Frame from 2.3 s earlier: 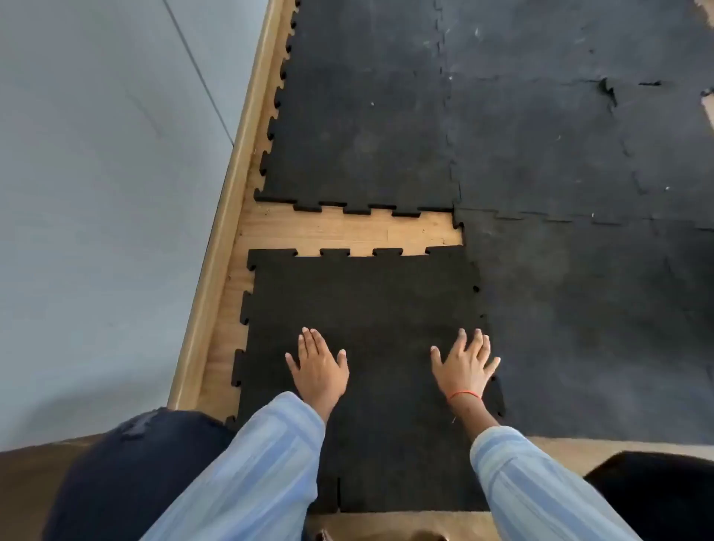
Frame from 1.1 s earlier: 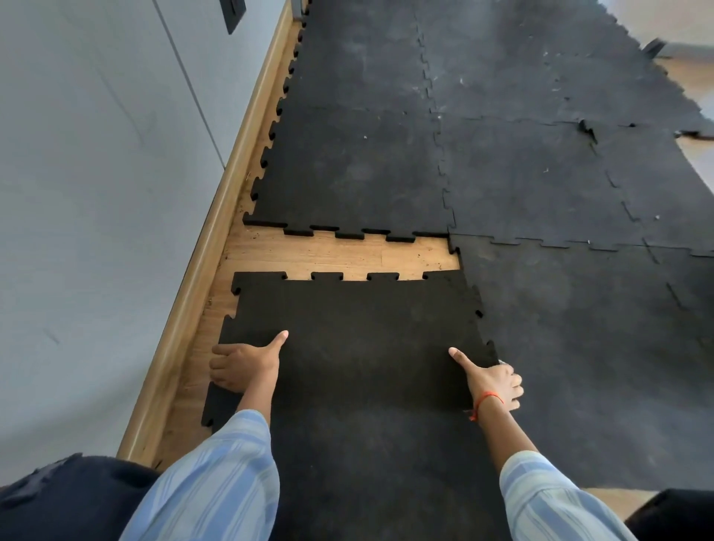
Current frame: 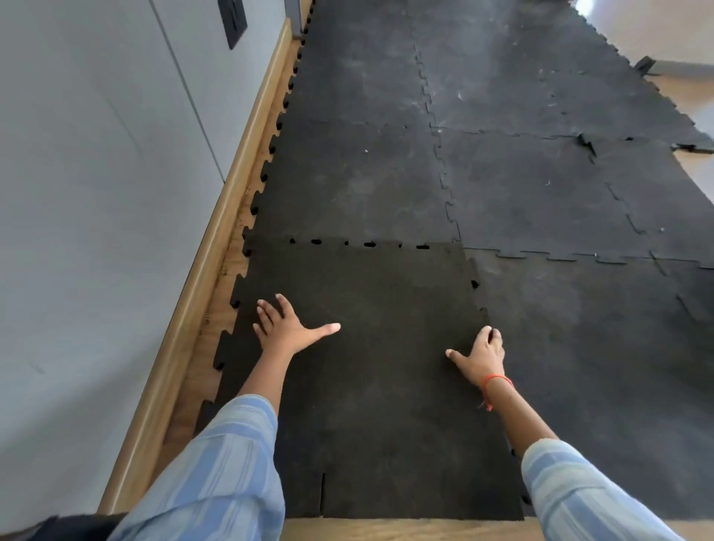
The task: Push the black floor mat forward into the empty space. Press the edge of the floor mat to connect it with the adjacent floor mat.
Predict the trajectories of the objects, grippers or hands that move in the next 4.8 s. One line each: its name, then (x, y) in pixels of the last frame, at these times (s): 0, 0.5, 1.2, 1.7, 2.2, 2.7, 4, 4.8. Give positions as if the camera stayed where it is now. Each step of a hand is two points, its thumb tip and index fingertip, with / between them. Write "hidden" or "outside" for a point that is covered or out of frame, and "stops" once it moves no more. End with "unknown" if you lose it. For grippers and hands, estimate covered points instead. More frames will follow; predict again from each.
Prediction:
black interlocking rubber floor mat: (357, 359) (353, 357) (351, 356) (349, 354) (347, 350) stops
left hand: (338, 323)/(274, 295) (349, 353)/(300, 300) (378, 353)/(333, 304) (386, 355)/(340, 308) (391, 352)/(348, 307) (394, 353)/(351, 307) stops
right hand: (447, 350)/(489, 329) (443, 331)/(476, 321) (443, 341)/(485, 322) (446, 340)/(483, 320) (447, 341)/(480, 318) (476, 375)/(497, 376) (466, 317)/(474, 300) (448, 319)/(475, 302)

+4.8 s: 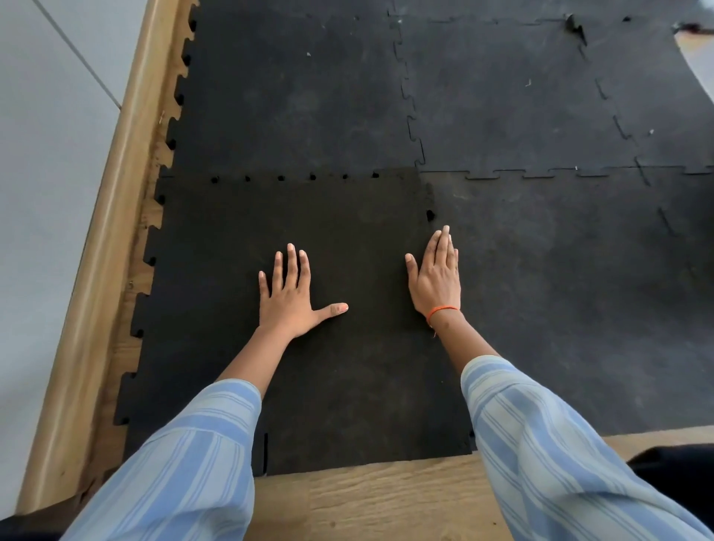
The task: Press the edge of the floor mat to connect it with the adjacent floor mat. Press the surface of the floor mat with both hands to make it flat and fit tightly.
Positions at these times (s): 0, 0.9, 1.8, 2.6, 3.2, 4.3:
left hand: (347, 303)/(302, 249) (361, 296)/(316, 246) (358, 297)/(317, 250) (339, 310)/(311, 276) (349, 286)/(318, 250) (332, 245)/(300, 219)
right hand: (409, 257)/(440, 235) (408, 275)/(446, 251) (417, 336)/(439, 312) (414, 342)/(445, 326) (396, 248)/(435, 227) (390, 201)/(414, 171)

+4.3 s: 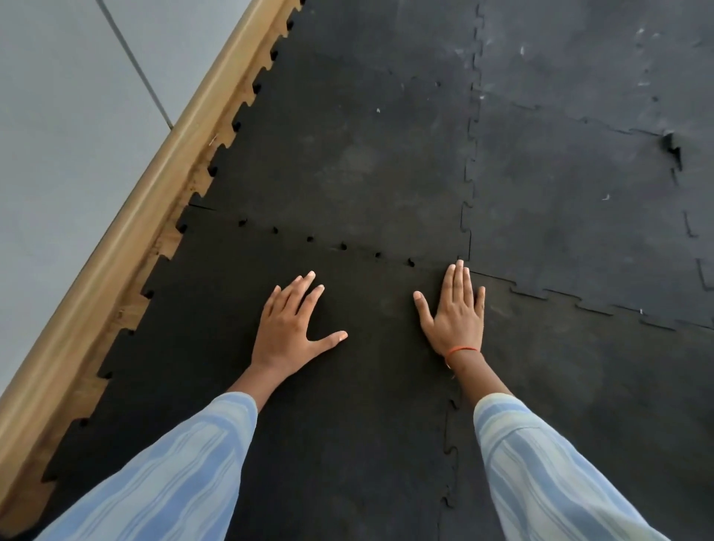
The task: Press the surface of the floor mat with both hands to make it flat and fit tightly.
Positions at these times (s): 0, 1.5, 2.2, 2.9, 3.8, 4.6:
left hand: (342, 331)/(318, 288) (310, 279)/(302, 248) (311, 265)/(240, 218) (335, 312)/(292, 263) (326, 372)/(309, 337) (321, 397)/(305, 360)
right hand: (420, 295)/(455, 268) (339, 271)/(346, 241) (371, 274)/(418, 254) (417, 319)/(460, 303) (399, 451)/(423, 423) (389, 494)/(416, 479)

